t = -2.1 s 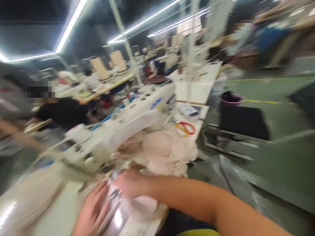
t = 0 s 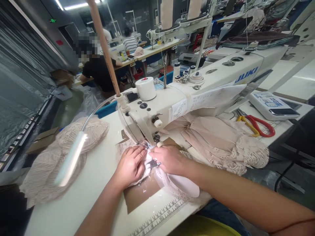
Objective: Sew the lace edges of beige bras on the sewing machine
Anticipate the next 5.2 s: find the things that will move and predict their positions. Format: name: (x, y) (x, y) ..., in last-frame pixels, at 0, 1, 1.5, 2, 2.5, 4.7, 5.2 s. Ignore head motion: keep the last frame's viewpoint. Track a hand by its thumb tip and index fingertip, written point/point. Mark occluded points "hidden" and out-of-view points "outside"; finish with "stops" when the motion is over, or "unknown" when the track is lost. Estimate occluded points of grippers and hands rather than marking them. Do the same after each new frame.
metal thread snips: (155, 163) (155, 163) (154, 166) (156, 166) (155, 163) hidden (177, 160)
beige lace bra cup: (138, 159) (132, 158) (133, 159) (133, 158) (130, 157) hidden (116, 195)
beige lace bra cup: (180, 184) (180, 184) (180, 184) (180, 184) (180, 184) hidden (174, 181)
left hand: (141, 162)/(148, 151) (144, 165)/(148, 156) (147, 169)/(151, 158) (146, 168)/(150, 160) (147, 166)/(150, 156) unknown

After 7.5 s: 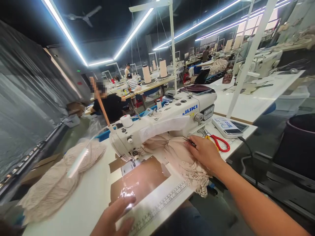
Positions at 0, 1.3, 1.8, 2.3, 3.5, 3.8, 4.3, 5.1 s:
metal thread snips: (191, 142) (181, 171) (179, 192) hidden (157, 173) (155, 174) (162, 171) (162, 171)
beige lace bra cup: hidden hidden hidden outside outside (77, 227) outside outside
beige lace bra cup: (185, 154) (164, 170) (162, 188) outside outside outside stops
right hand: (186, 143)/(187, 143) (181, 174)/(184, 172) (180, 209)/(171, 199) (154, 197)/(151, 198) (149, 182)/(151, 174) (146, 190)/(146, 181) (123, 223)/(126, 221) outside

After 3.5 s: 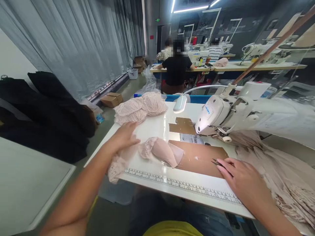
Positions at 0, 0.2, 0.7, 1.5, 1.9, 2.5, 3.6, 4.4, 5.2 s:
metal thread snips: (219, 164) (221, 164) (237, 169) stops
beige lace bra cup: (160, 151) (176, 153) (222, 187) (233, 226) (226, 228) (236, 223) (309, 229) (258, 191) (209, 181)
beige lace bra cup: (119, 164) (120, 151) stops
left hand: (141, 140)/(142, 128) (161, 156)/(165, 152) (184, 187)/(186, 181) (184, 205)/(186, 206) outside/(205, 218) (209, 201)/(206, 198) (202, 176)/(199, 186) (212, 205)/(200, 175) (190, 195)/(189, 181)
right hand: (221, 167)/(217, 161) (220, 172)/(214, 163) (207, 181)/(199, 179) (235, 221)/(239, 232) (213, 223)/(216, 223) (222, 223)/(219, 216) (272, 233)/(241, 230) (223, 187)/(214, 186) (196, 180)/(200, 189)

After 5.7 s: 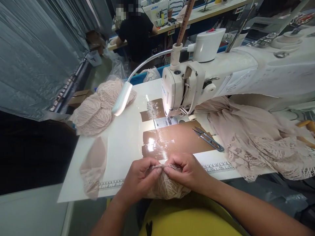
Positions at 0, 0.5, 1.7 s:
beige lace bra cup: (166, 184) (171, 181) (150, 136)
left hand: (160, 168)/(160, 171) (167, 165)/(167, 167) (174, 137)/(172, 142)
right hand: (166, 168)/(170, 174) (171, 161)/(175, 167) (179, 136)/(176, 140)

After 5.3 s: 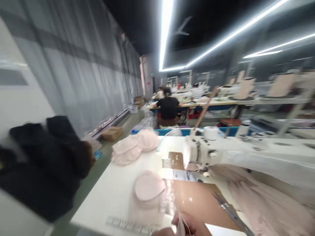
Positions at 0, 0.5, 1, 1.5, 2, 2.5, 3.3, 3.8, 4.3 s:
beige lace bra cup: (149, 189) (141, 186) (129, 183) (126, 186) stops
beige lace bra cup: hidden hidden (283, 232) (178, 223) outside (190, 232) (194, 221) (180, 234) (182, 231)

